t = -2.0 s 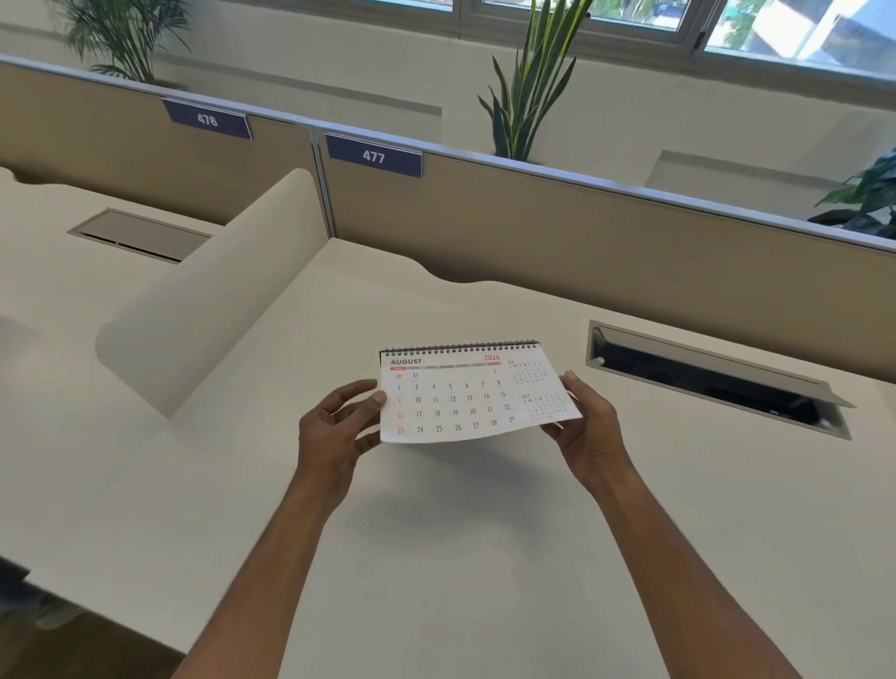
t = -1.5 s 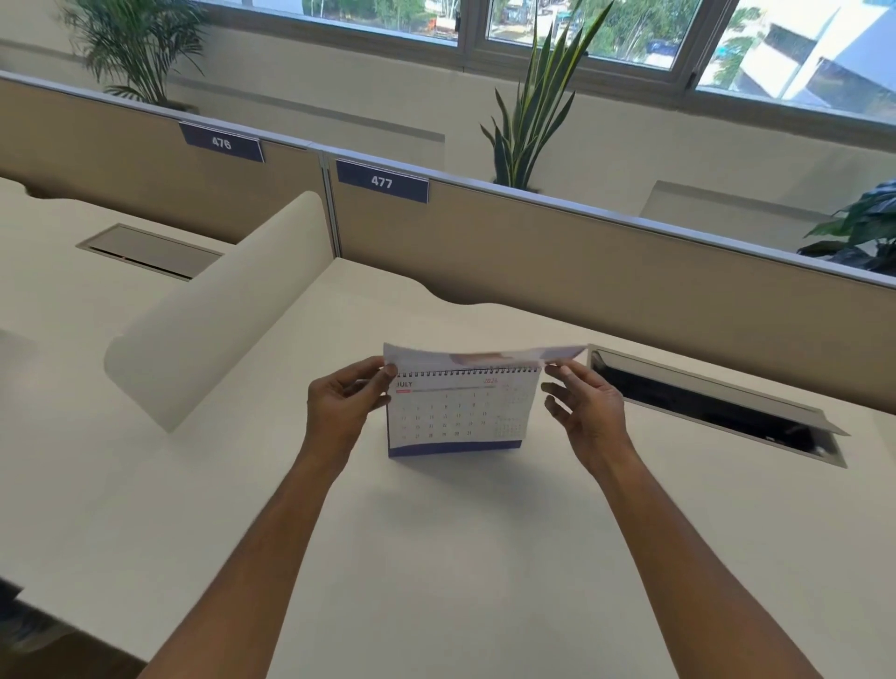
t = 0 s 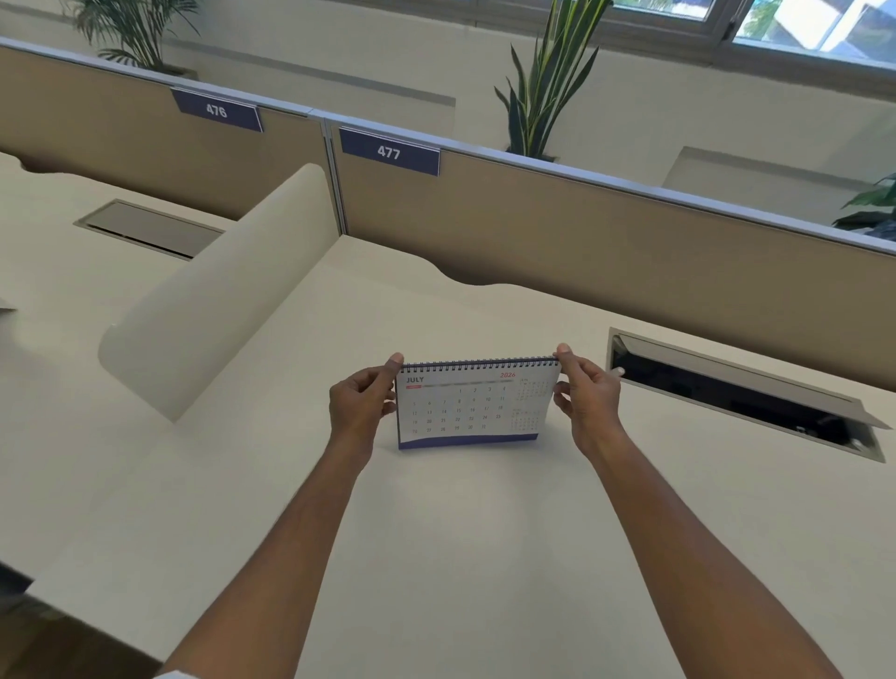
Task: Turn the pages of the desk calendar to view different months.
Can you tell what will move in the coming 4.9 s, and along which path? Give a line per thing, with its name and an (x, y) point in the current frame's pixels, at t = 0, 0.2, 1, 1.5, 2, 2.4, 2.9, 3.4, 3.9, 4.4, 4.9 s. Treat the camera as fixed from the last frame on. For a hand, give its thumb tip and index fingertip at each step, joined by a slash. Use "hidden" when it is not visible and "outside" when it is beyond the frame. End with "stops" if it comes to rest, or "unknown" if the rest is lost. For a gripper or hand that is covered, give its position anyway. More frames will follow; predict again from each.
spiral-bound desk calendar: (475, 403) (475, 404) (474, 402) (475, 402) (477, 406) (477, 407) (478, 412) (483, 420) (480, 417) (476, 410) (475, 405)
left hand: (396, 356)/(402, 378) (396, 355)/(397, 377) (399, 437)/(398, 430) (416, 444)/(399, 436) (414, 454)/(402, 448) (407, 460)/(404, 450) (418, 464)/(403, 460) (404, 434)/(410, 435) (394, 394)/(399, 382) (397, 353)/(397, 348) (395, 359)/(396, 359)
right hand: (560, 347)/(551, 364) (565, 350)/(552, 369) (546, 435)/(547, 426) (544, 437)/(550, 432) (547, 442)/(554, 437) (558, 442)/(558, 437) (558, 444)/(562, 439) (584, 430)/(576, 424) (595, 393)/(589, 382) (577, 357)/(573, 355) (563, 352)/(557, 353)

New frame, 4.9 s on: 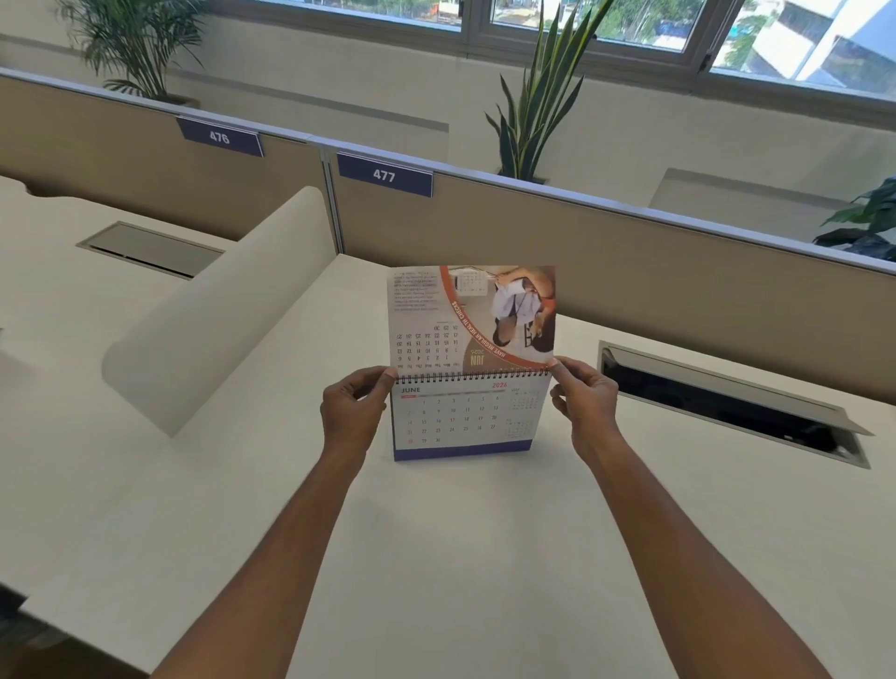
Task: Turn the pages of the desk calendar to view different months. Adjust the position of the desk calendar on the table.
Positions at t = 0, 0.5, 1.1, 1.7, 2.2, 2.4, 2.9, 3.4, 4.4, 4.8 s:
spiral-bound desk calendar: (468, 413) (468, 412) (467, 412) (468, 412) (468, 413) (469, 414) (468, 408) (454, 390) (388, 305) (381, 298)
left hand: (390, 369)/(390, 369) (389, 367)/(389, 378) (391, 368)/(399, 381) (393, 368)/(391, 395) (374, 413)/(389, 414) (388, 440)/(388, 417) (401, 449)/(390, 402) (397, 430)/(374, 387) (327, 329)/(325, 307) (324, 321)/(313, 305)
right hand: (551, 361)/(546, 362) (550, 363)/(547, 364) (551, 366)/(539, 374) (552, 365)/(537, 384) (553, 405)/(539, 403) (539, 432)/(535, 407) (530, 428)/(528, 398) (514, 407)/(510, 380) (439, 315)/(439, 293) (443, 320)/(428, 297)

